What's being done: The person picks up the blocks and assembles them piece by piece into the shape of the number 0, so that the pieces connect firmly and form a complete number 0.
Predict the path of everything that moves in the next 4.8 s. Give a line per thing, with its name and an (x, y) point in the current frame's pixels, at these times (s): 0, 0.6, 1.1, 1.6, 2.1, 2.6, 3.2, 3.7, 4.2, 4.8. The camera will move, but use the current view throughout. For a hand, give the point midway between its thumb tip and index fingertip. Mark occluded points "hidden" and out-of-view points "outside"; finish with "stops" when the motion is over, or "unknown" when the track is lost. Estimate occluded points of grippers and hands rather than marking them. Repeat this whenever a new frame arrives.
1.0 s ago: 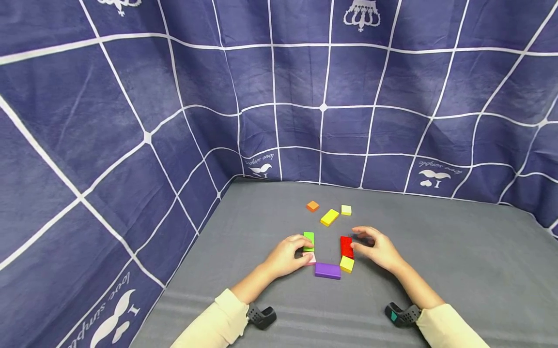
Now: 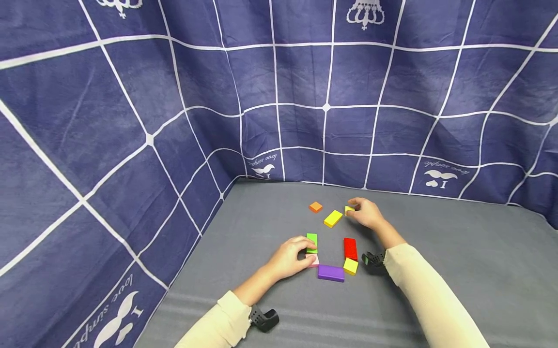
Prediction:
pale yellow square block: (349, 210) (349, 210) (352, 215) (352, 223) (350, 228) (347, 231) stops
right hand: (347, 209) (348, 212) (352, 216) (352, 224) (349, 230) (347, 233) (346, 233) (345, 232) (346, 239) (347, 243)

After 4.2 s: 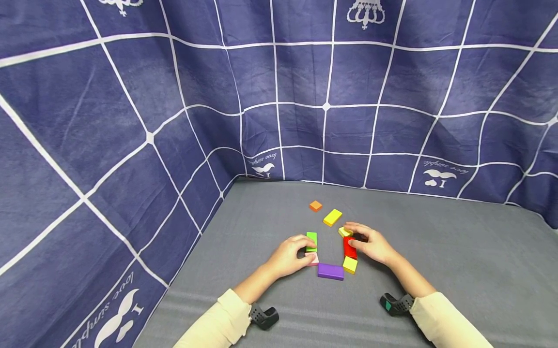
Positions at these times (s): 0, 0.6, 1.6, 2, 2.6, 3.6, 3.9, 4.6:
orange square block: (316, 205) (316, 205) (316, 205) (316, 205) (316, 205) (314, 214) (312, 220) (313, 227)
left hand: (313, 256) (313, 256) (314, 246) (311, 220) (311, 208) (310, 216) (308, 221) (311, 226)

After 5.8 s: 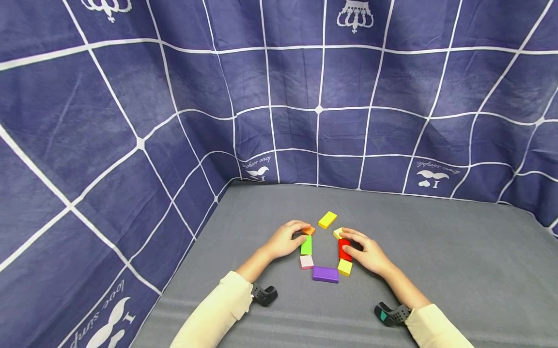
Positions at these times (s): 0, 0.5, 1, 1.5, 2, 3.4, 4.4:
right hand: (340, 244) (340, 244) (341, 244) (342, 240) (338, 225) (324, 224) (322, 227)

